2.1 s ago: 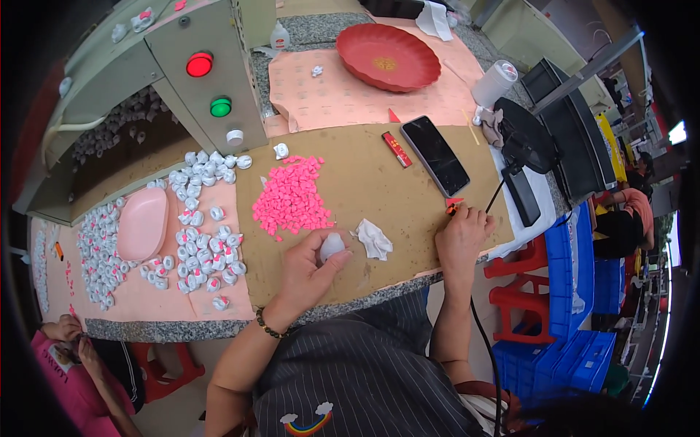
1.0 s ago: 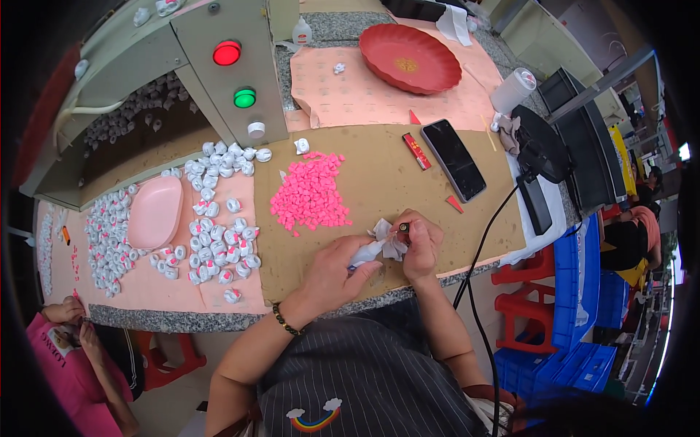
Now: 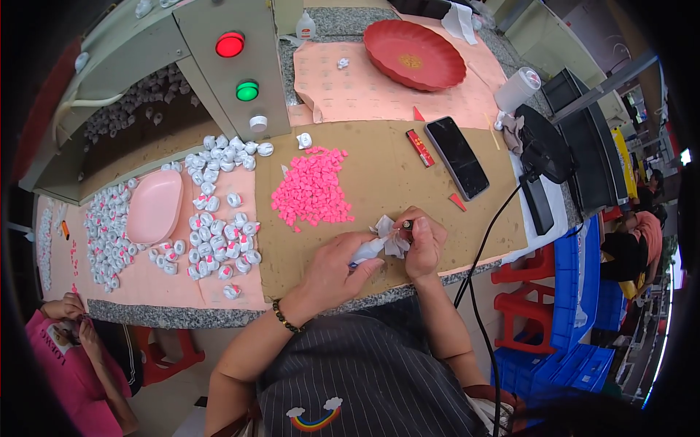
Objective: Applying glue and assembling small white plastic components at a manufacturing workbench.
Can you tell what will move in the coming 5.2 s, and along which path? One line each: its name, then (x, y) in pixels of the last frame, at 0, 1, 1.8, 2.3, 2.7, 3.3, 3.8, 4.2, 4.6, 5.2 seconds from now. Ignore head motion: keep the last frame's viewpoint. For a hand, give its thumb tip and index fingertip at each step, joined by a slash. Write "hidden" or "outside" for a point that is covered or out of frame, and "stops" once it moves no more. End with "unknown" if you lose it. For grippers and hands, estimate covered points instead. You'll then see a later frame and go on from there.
small translucent glue bottle: (367, 251) hidden hidden (368, 251) (368, 251) (373, 245) (368, 249) (349, 251) (312, 253) (359, 241)
orange lighter: (407, 226) (407, 226) (408, 226) (408, 226) (408, 227) (423, 230) (436, 232) stops
right hand: (422, 218)/(396, 229) (417, 219)/(396, 229) (422, 218)/(396, 228) (422, 219)/(396, 228) (422, 219)/(396, 229) (434, 214)/(444, 211) (366, 247)/(367, 232) (340, 259)/(342, 242) (303, 264)/(296, 252) (358, 243)/(348, 230)

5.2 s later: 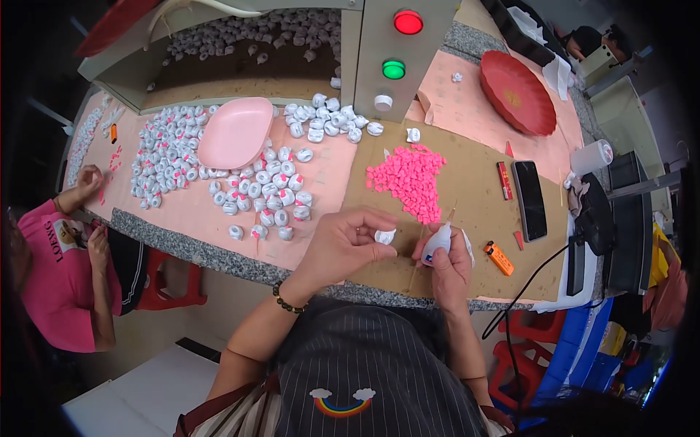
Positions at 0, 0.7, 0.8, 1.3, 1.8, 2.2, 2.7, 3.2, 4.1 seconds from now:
small translucent glue bottle: (437, 245) (453, 286) (451, 289) (441, 285) (440, 286) (440, 286) (476, 272) (443, 265) (447, 276)
small white plastic component: (384, 236) (388, 249) (389, 249) (390, 252) (390, 253) (390, 252) (387, 252) (387, 250) (397, 256)
left hand: (391, 249)/(391, 227) (389, 260)/(390, 244) (389, 259)/(391, 244) (391, 262)/(390, 243) (391, 263)/(391, 246) (391, 264)/(391, 246) (389, 264)/(389, 246) (388, 260)/(388, 242) (399, 267)/(401, 248)
right hand: (438, 246)/(430, 231) (434, 291)/(451, 272) (431, 292)/(450, 275) (423, 288)/(439, 275) (422, 288)/(438, 275) (422, 285)/(440, 275) (451, 257)/(464, 251) (437, 246)/(440, 245) (415, 263)/(419, 259)

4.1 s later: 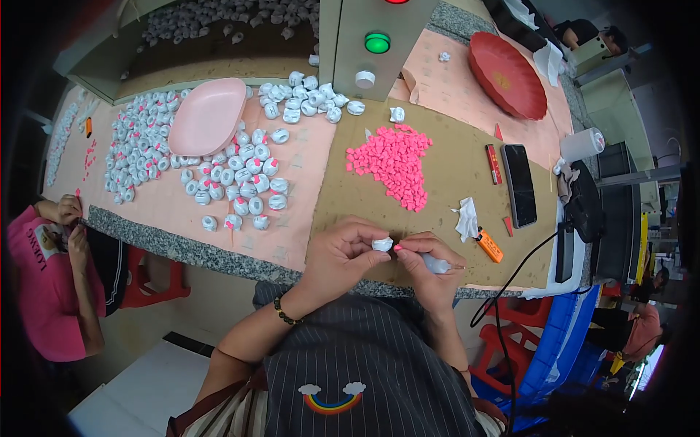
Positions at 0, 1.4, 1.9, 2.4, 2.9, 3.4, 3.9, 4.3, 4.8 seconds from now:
small translucent glue bottle: (435, 264) (418, 275) (416, 272) (421, 271) (403, 249) (436, 269) (426, 270) (426, 271) (440, 263)
small white plastic component: (382, 244) (376, 254) (375, 251) (335, 221) (293, 188) stops
tiny pink plastic piece: (398, 248) (385, 258) (383, 255) (337, 221) (291, 187) stops
left hand: (384, 255)/(386, 235) (376, 260)/(386, 248) (377, 259)/(387, 248) (325, 208)/(328, 203) (292, 122)/(296, 111) (373, 238)/(371, 217) (375, 243)/(372, 226) stops
right hand: (401, 251)/(405, 246) (387, 258)/(391, 252) (386, 256)/(389, 254) (393, 259)/(394, 254) (389, 257)/(398, 229) (414, 272)/(433, 252) (403, 274)/(424, 254) (405, 273)/(426, 255) (422, 267)/(436, 251)

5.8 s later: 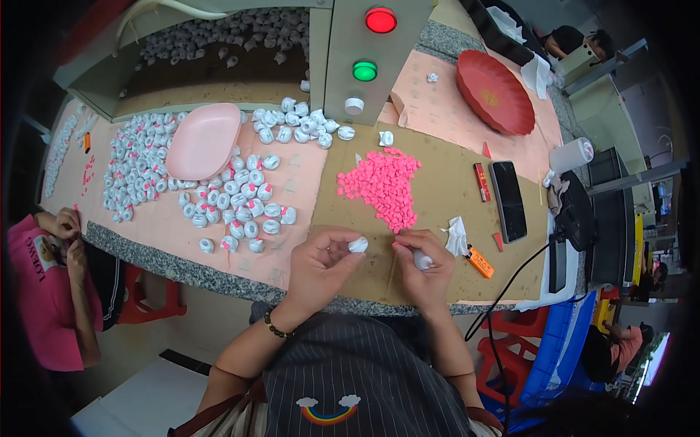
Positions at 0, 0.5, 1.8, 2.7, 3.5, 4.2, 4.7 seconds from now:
small translucent glue bottle: (422, 260) (413, 273) (392, 267) (421, 294) (418, 292) (407, 246) (414, 267)
small white plastic component: (358, 245) (373, 257) (291, 218) stops
small white plastic component: hidden hidden hidden (361, 257) (362, 259) (342, 246) (368, 253)
tiny pink plastic piece: (396, 239) (379, 261) (296, 220) stops
left hand: (359, 257)/(359, 236) (369, 266)/(377, 251) (298, 141)/(302, 132) (362, 268)/(366, 249) (364, 269)/(366, 248) (346, 256)/(345, 235) (366, 263)/(370, 245)
right hand: (402, 250)/(401, 245) (384, 261)/(386, 256) (378, 274)/(382, 251) (405, 297)/(423, 280) (401, 295)/(417, 279) (399, 233)/(402, 226) (388, 261)/(388, 258)

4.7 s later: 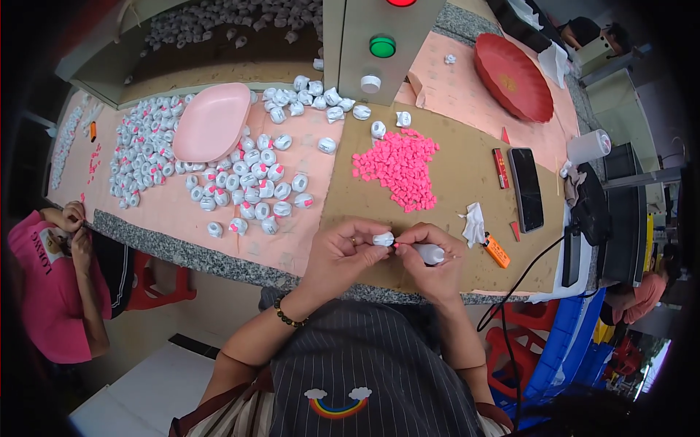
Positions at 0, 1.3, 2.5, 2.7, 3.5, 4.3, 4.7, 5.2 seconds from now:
small translucent glue bottle: (430, 255) (414, 275) (452, 271) (438, 276) (430, 277) (444, 237) (407, 251) (431, 266)
small white plastic component: (383, 238) (374, 251) (316, 182) stops
small white plastic component: (326, 144) (326, 144) (374, 239) (376, 238) (375, 242) (369, 234) (355, 226) (378, 243)
left hand: (381, 249)/(384, 230) (372, 252)/(381, 242) (376, 250)/(380, 232) (379, 249)/(377, 222) (380, 253)/(376, 221) (374, 247)/(371, 227) (361, 237)/(358, 215) (376, 254)/(381, 230)
right hand: (403, 247)/(403, 244) (391, 259)/(393, 256) (438, 275)/(453, 254) (420, 280)/(440, 261) (410, 281)/(431, 262) (423, 225)/(428, 220) (404, 229)/(405, 225) (401, 249)/(405, 246)

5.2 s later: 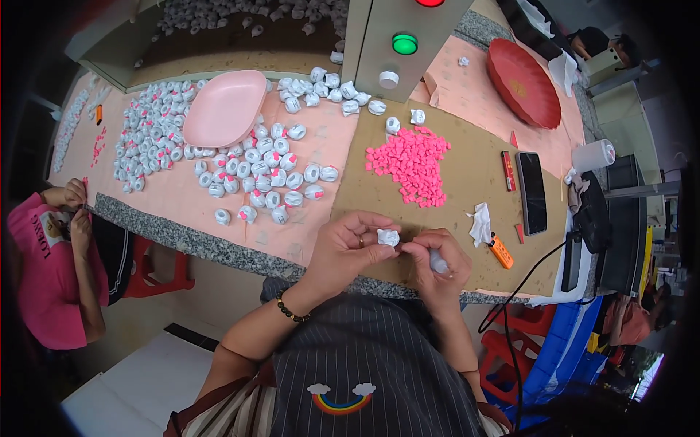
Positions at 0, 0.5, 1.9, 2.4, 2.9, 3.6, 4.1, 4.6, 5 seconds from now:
small translucent glue bottle: (439, 262) (429, 263) (415, 244) (453, 258) (442, 277) (444, 271) (454, 216) (441, 242) (444, 254)
small white plastic component: (387, 237) (387, 248) (320, 199) stops
left hand: (384, 248)/(391, 225) (385, 254)/(393, 240) (313, 113)/(322, 105) (386, 250)/(396, 216) (385, 249)/(386, 228) (384, 247)/(385, 228) (379, 245)/(381, 225) (388, 238)/(393, 219) (399, 244)/(405, 229)
right hand: (409, 244)/(414, 241) (397, 250)/(399, 246) (399, 252)/(403, 230) (440, 267)/(450, 245) (423, 278)/(445, 261) (428, 272)/(445, 257) (451, 207)/(451, 202) (430, 227)/(433, 225) (412, 243)/(417, 242)

